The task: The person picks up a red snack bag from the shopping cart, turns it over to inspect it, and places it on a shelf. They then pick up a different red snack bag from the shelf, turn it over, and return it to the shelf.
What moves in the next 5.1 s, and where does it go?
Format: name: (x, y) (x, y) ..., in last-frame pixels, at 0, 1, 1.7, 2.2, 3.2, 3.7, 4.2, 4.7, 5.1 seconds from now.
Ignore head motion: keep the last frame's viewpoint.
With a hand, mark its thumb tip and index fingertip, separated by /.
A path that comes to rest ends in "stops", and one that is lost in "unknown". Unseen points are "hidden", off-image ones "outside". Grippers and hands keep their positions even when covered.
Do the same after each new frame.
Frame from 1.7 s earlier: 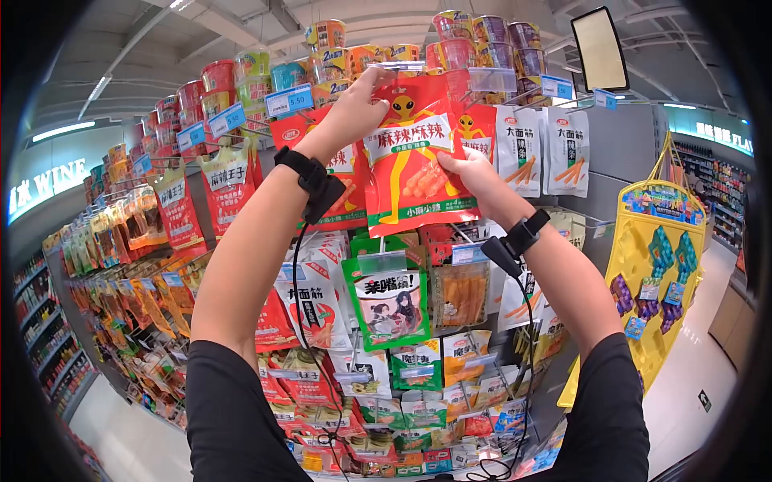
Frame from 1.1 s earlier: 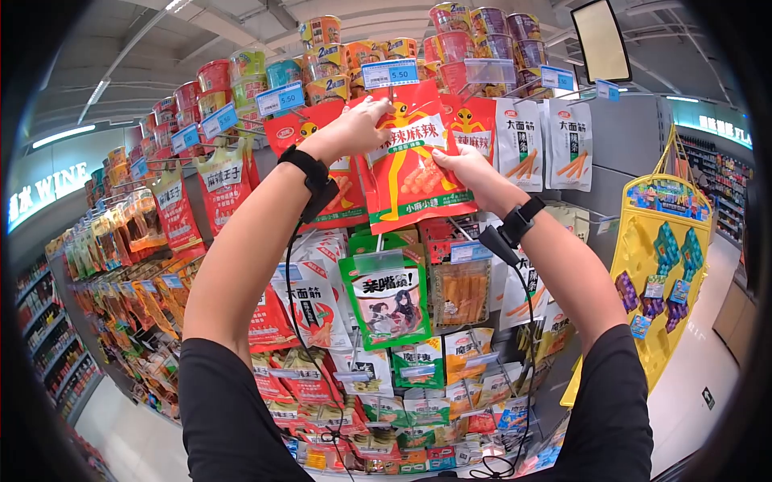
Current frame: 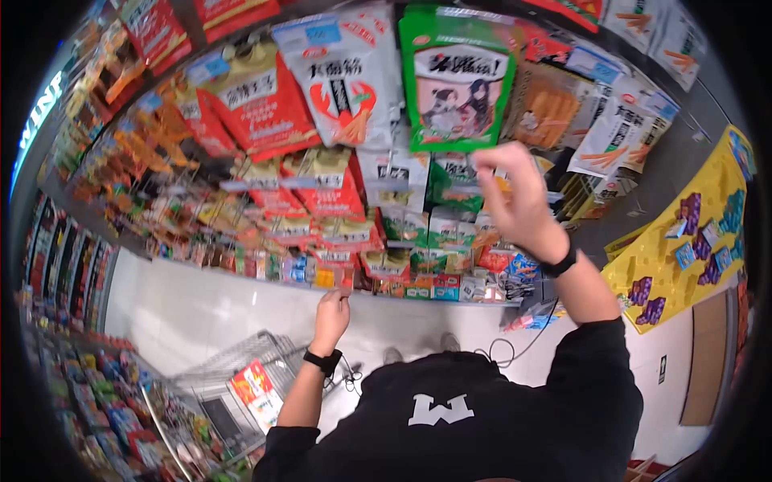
red snack bag with yellow alien: (251, 382) (251, 382) (251, 382) (251, 382) (251, 382) (248, 384) (251, 383) (268, 376) (273, 376)
left hand: (345, 298)/(346, 295) (411, 459)/(412, 458) (357, 478)/(361, 476) (338, 476)/(341, 476) (224, 400)/(226, 400) (245, 402)/(245, 400) (247, 397)/(241, 397) (253, 391)/(249, 393) (263, 391)/(264, 392)
right hand: (487, 171)/(483, 157) (422, 334)/(422, 336) (375, 376)/(377, 374) (337, 362)/(338, 361) (243, 373)/(245, 373) (261, 381)/(263, 382) (264, 381)/(270, 375) (284, 376)/(287, 375) (279, 375)/(280, 370)

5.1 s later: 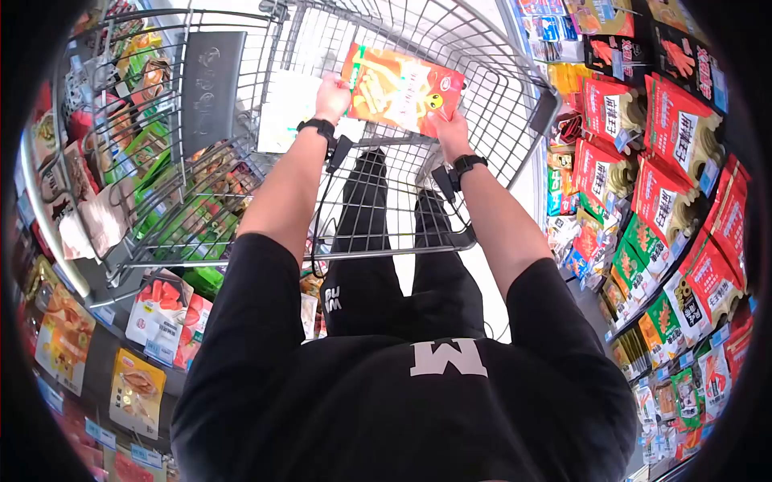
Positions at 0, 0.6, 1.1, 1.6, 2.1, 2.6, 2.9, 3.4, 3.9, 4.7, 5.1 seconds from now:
red snack bag with yellow alien: (402, 90) (459, 159) (689, 407) hidden hidden hidden hidden hidden hidden hidden (642, 459)
left hand: (346, 85)/(341, 84) (377, 190)/(382, 162) (584, 473)/(614, 453) outside unknown
right hand: (430, 115)/(434, 106) (533, 184)/(540, 163) (641, 417)/(656, 391) unknown

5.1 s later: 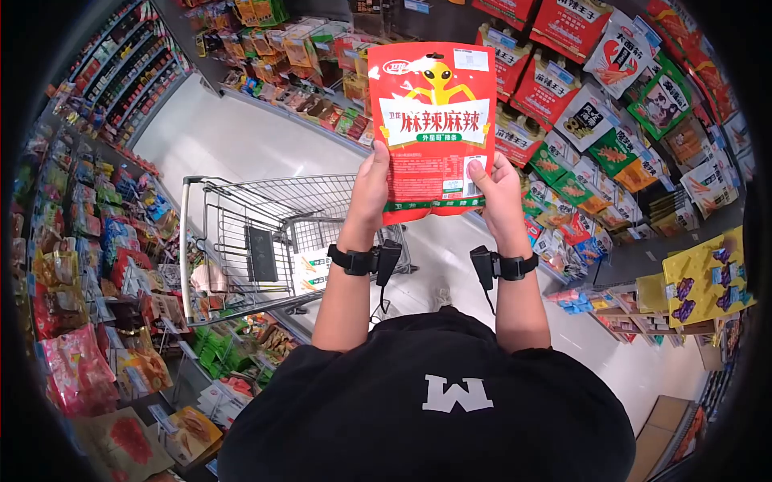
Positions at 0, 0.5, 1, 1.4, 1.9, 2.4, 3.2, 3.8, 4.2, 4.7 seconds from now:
red snack bag with yellow alien: (432, 130) (565, 166) (669, 210) (680, 233) (719, 211) hidden hidden hidden hidden hidden
left hand: (377, 140)/(409, 141) (521, 160)/(527, 162) (654, 244)/(642, 216) (666, 235)/(665, 233) (709, 207)/(706, 197) unknown
right hand: (472, 160)/(473, 157) (579, 194)/(577, 194) (643, 247)/(648, 246) (673, 262)/(676, 251) (712, 237)/(710, 228) unknown

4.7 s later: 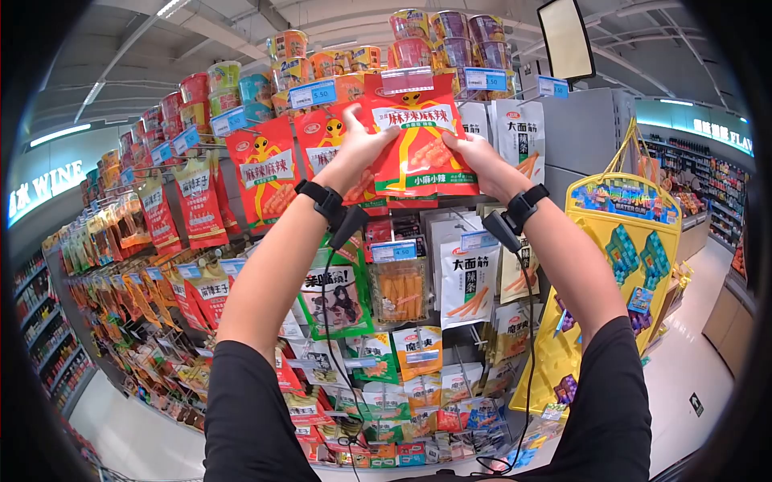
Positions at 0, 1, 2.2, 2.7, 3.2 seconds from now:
red snack bag with yellow alien: (419, 133) (421, 152) (418, 173) (418, 173) hidden
left hand: (393, 124)/(366, 111) (383, 146)/(402, 140) (314, 410)/(320, 408) outside unknown
right hand: (445, 133)/(438, 141) (441, 150)/(437, 157) (478, 221)/(466, 205) (392, 406)/(385, 407) outside

